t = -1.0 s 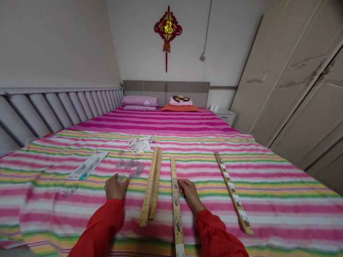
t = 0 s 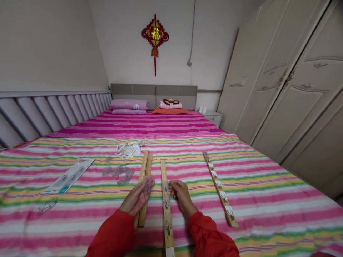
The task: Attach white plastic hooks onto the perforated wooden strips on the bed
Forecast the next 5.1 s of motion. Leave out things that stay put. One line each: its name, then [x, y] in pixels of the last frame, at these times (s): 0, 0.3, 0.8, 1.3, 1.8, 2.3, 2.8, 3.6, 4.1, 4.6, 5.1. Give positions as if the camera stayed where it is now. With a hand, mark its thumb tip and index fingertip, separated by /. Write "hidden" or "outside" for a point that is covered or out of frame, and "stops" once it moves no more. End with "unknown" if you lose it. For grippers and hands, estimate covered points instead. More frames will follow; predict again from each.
clear adhesive hook: [150, 184] [161, 180] [165, 177] stops
clear adhesive hook: hidden hidden hidden hidden hidden hidden hidden hidden [129, 172] [128, 170] [150, 178]
left hand: [147, 182]/[150, 177] [158, 178]/[160, 174] [164, 173]/[165, 173] [165, 173]/[164, 174] [165, 174]/[163, 173] [165, 174]/[161, 174] [162, 175]/[163, 173] [138, 172]/[140, 171] [128, 174]/[129, 178] [127, 175]/[126, 172] [147, 183]/[147, 184]
right hand: [171, 181]/[171, 184] [166, 178]/[166, 183] [167, 177]/[167, 177] [168, 173]/[169, 175] [167, 174]/[168, 176] [167, 174]/[168, 176] [166, 175]/[168, 174] [168, 175]/[169, 174] [169, 175]/[169, 174] [170, 175]/[171, 174] [172, 177]/[171, 178]

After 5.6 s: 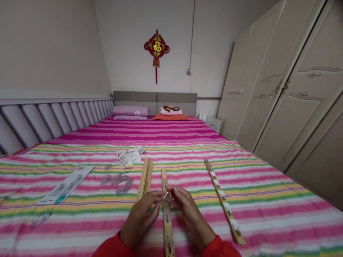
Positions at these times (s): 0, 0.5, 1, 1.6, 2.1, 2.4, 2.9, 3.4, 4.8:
clear adhesive hook: [167, 196] [167, 201] [169, 209] [164, 194] [167, 198] [170, 202] [166, 183] [164, 174] [164, 175]
left hand: [157, 204]/[164, 200] [157, 204]/[164, 201] [159, 212]/[166, 212] [161, 200]/[159, 200] [165, 203]/[166, 202] [168, 203]/[169, 204] [166, 180]/[164, 182] [165, 171]/[162, 173] [164, 173]/[163, 172]
right hand: [174, 188]/[167, 188] [171, 201]/[170, 196] [170, 203]/[167, 198] [172, 194]/[167, 195] [172, 194]/[168, 193] [171, 195]/[168, 196] [168, 178]/[167, 180] [165, 171]/[167, 172] [166, 174]/[165, 171]

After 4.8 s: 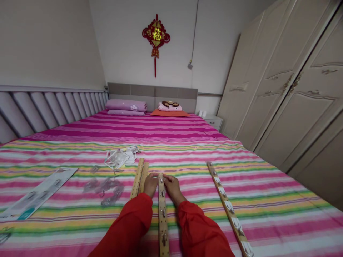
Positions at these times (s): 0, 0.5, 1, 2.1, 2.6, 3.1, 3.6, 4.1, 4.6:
wooden strip with clear hooks and one white hook: [163, 220] [163, 220] [163, 220] [164, 235] [179, 224] [194, 214] [217, 210] [220, 209] [222, 211]
clear adhesive hook: [162, 193] [162, 193] [162, 193] [162, 202] [177, 191] [189, 181] [212, 181] stops
clear adhesive hook: [161, 179] [161, 181] [161, 180] [161, 187] [174, 176] [187, 167] [209, 170] stops
left hand: [160, 177]/[159, 176] [159, 183]/[161, 177] [151, 191]/[151, 186] [102, 230]/[107, 224] [104, 227]/[108, 223] stops
right hand: [163, 179]/[162, 175] [162, 181]/[161, 176] [171, 182]/[172, 185] outside unknown

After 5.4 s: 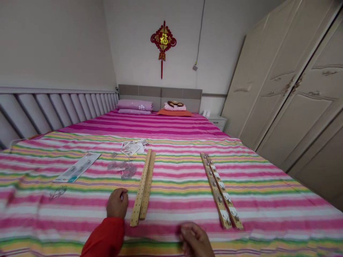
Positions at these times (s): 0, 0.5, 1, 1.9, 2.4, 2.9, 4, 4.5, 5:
perforated wooden strip: [148, 183] [148, 183] [150, 183] [164, 191] stops
clear adhesive hook: hidden hidden hidden [128, 174] [126, 173] [120, 175] [161, 215] [165, 226] [169, 221]
left hand: [124, 193]/[127, 192] [124, 194]/[127, 193] [125, 194]/[127, 193] [122, 181]/[123, 178] [124, 180]/[127, 174] [119, 180]/[117, 178] [152, 215]/[156, 213] [161, 229]/[159, 226] [164, 221]/[165, 217]
right hand: [184, 227]/[183, 229] [146, 193]/[149, 191] [149, 190]/[151, 189] [171, 198]/[170, 201] [171, 199]/[170, 203] [171, 201]/[171, 204] [171, 199]/[164, 205] [165, 214]/[164, 219] [168, 226]/[168, 217]

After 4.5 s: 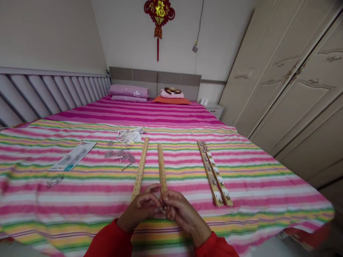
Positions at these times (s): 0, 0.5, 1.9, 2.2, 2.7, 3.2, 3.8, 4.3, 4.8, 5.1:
clear adhesive hook: [163, 207] [167, 203] [165, 198] [165, 201] [165, 203] [166, 203] [161, 204] stops
left hand: [159, 210]/[158, 208] [163, 203]/[163, 200] [165, 198]/[162, 198] [164, 198]/[161, 199] [162, 198]/[160, 199] [160, 192]/[160, 197] [163, 189]/[158, 198] [161, 191]/[157, 197] [161, 188]/[156, 196] [152, 191]/[150, 196]
right hand: [163, 197]/[163, 201] [166, 207]/[166, 199] [167, 197]/[170, 200] [167, 198]/[170, 201] [167, 199]/[170, 202] [170, 197]/[171, 206] [166, 199]/[165, 206] [163, 203]/[163, 207] [162, 204]/[162, 207] [167, 202]/[164, 208]

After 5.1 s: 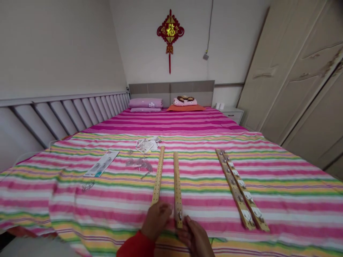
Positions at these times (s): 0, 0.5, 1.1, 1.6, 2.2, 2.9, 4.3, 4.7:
clear adhesive hook: [145, 174] [143, 174] [162, 186] [182, 199] [178, 192] [177, 193] stops
left hand: [170, 202]/[169, 207] [142, 177]/[140, 178] [160, 195]/[157, 192] [179, 204]/[178, 202] [177, 192]/[174, 193] [177, 191]/[174, 193] [176, 195]/[178, 190] unknown
right hand: [186, 216]/[183, 222] [195, 219]/[192, 227] [184, 201]/[183, 203] [184, 198]/[185, 198] [180, 192]/[180, 194] [181, 192]/[182, 194] [180, 195]/[176, 188] [183, 194]/[180, 191]

